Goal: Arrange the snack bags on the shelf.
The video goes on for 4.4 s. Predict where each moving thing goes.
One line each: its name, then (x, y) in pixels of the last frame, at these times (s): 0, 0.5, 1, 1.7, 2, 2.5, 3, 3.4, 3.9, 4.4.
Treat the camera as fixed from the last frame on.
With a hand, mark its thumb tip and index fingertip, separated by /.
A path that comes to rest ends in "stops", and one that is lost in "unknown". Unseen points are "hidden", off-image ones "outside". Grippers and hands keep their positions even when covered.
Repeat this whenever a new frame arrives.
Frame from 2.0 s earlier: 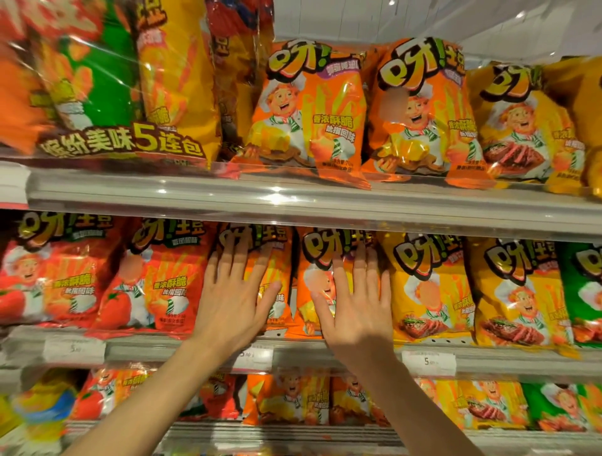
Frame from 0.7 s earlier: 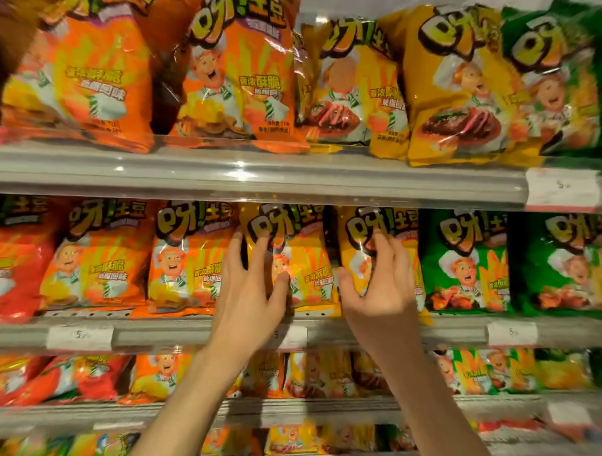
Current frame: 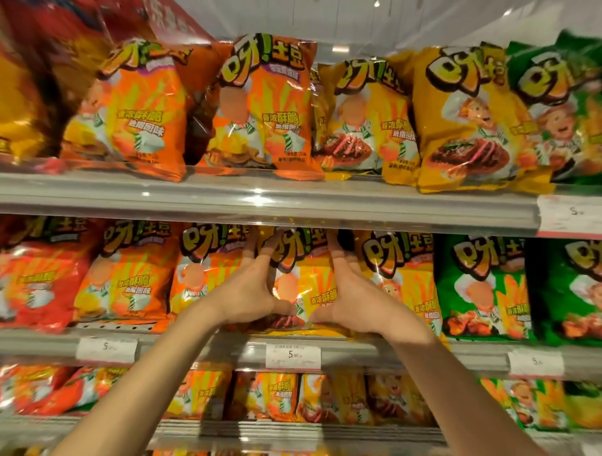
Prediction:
left hand: (298, 313)/(280, 230) (291, 321)/(275, 227) (287, 304)/(275, 241) (243, 279)/(231, 245) (239, 277)/(230, 246) (324, 283)/(319, 252) (401, 297)/(383, 240) (396, 306)/(373, 233) (390, 313)/(367, 226) (335, 274)/(325, 251)
right hand: (310, 317)/(329, 238) (307, 316)/(328, 245) (294, 307)/(329, 241) (257, 277)/(282, 251) (257, 273)/(282, 250) (385, 265)/(402, 246) (415, 313)/(428, 242) (417, 325)/(422, 237) (416, 327)/(424, 238) (390, 280)/(402, 248)

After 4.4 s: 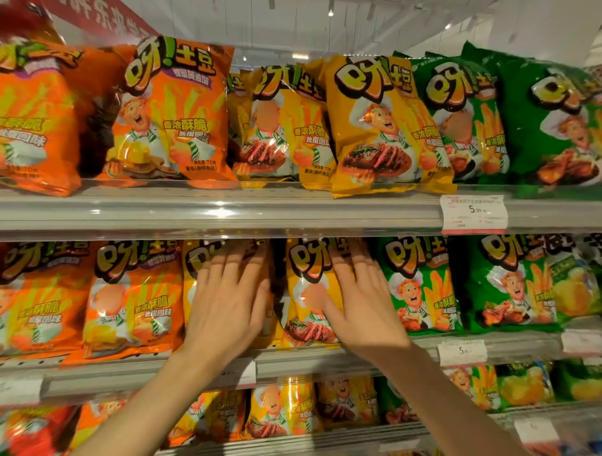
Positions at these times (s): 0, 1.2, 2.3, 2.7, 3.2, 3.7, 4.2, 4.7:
yellow steak-flavor potato stick bag: (229, 294) (225, 291) (241, 291) stops
left hand: (263, 284)/(255, 260) (253, 302)/(236, 266) (450, 348)/(423, 309) (444, 308)/(425, 270) (427, 269)/(405, 237) (428, 271)/(407, 236) (446, 280)/(430, 246) (444, 281)/(429, 245)
right hand: (318, 285)/(333, 252) (304, 290)/(330, 270) (511, 354)/(505, 312) (532, 326)/(545, 279) (442, 315)/(441, 238) (437, 318)/(444, 237) (495, 273)/(506, 238) (482, 274)/(496, 241)

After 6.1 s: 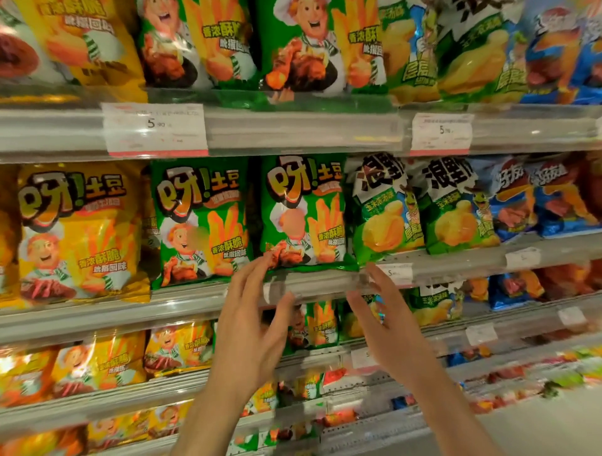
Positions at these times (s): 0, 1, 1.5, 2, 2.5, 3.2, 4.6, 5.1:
green and white frog chip bag: (384, 207) (406, 207) (397, 208) (398, 209) (394, 207) (390, 209) (397, 210) (397, 210)
left hand: (291, 293)/(273, 250) (408, 225)/(373, 195) (402, 224)/(373, 185) (400, 181)/(361, 159) (396, 194)/(363, 157) (388, 205)/(362, 178) (463, 181)/(434, 161) (467, 180)/(434, 155)
right hand: (353, 294)/(367, 258) (448, 208)/(444, 179) (403, 226)/(407, 177) (398, 214)/(405, 163) (399, 218)/(408, 165) (403, 203)/(401, 171) (475, 219)/(475, 164) (480, 223)/(472, 155)

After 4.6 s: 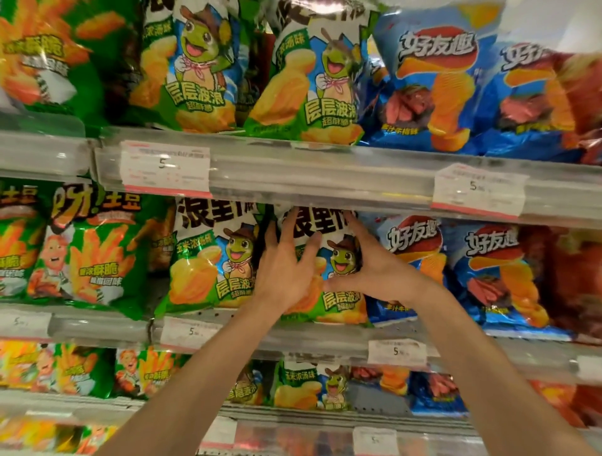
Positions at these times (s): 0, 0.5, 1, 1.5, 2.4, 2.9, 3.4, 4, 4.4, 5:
green and white frog chip bag: (320, 265) (319, 262) (310, 263) stops
left hand: (317, 233)/(294, 205) (318, 233)/(289, 197) (242, 242)/(239, 215) (234, 250)/(223, 209) (236, 277)/(226, 239) (270, 345)/(261, 294) (435, 360)/(401, 309) (435, 285)/(402, 249) (411, 249)/(385, 220) (410, 244)/(389, 215)
right hand: (327, 285)/(338, 214) (315, 292)/(342, 203) (305, 259)/(326, 219) (271, 262)/(306, 223) (282, 265)/(324, 224) (338, 357)/(373, 313) (531, 373)/(515, 321) (558, 282)/(542, 249) (427, 268)/(439, 222) (431, 247)/(433, 215)

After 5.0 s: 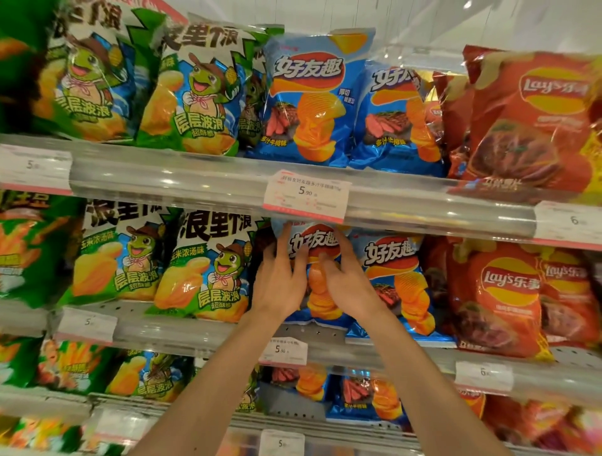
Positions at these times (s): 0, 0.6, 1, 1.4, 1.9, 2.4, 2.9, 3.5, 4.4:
left hand: (303, 247)/(290, 221) (296, 249)/(290, 221) (298, 248)/(285, 220) (249, 259)/(253, 234) (236, 263)/(232, 232) (272, 321)/(256, 308) (257, 303)/(253, 306) (384, 297)/(380, 259) (394, 267)/(378, 237)
right hand: (322, 251)/(331, 222) (325, 256)/(344, 224) (323, 258)/(346, 228) (309, 264)/(319, 237) (280, 272)/(312, 243) (324, 309)/(338, 285) (335, 311)/(338, 299) (410, 290)/(428, 259) (410, 277)/(435, 255)

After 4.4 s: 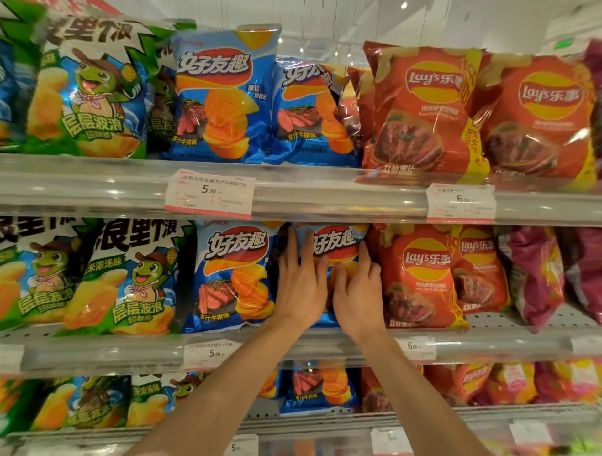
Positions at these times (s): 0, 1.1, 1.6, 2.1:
left hand: (325, 258)/(310, 230) (270, 277)/(268, 239) (264, 273)/(256, 237) (266, 273)/(254, 237)
right hand: (340, 265)/(364, 242) (300, 271)/(317, 240) (299, 271)/(319, 241) (298, 271)/(322, 241)

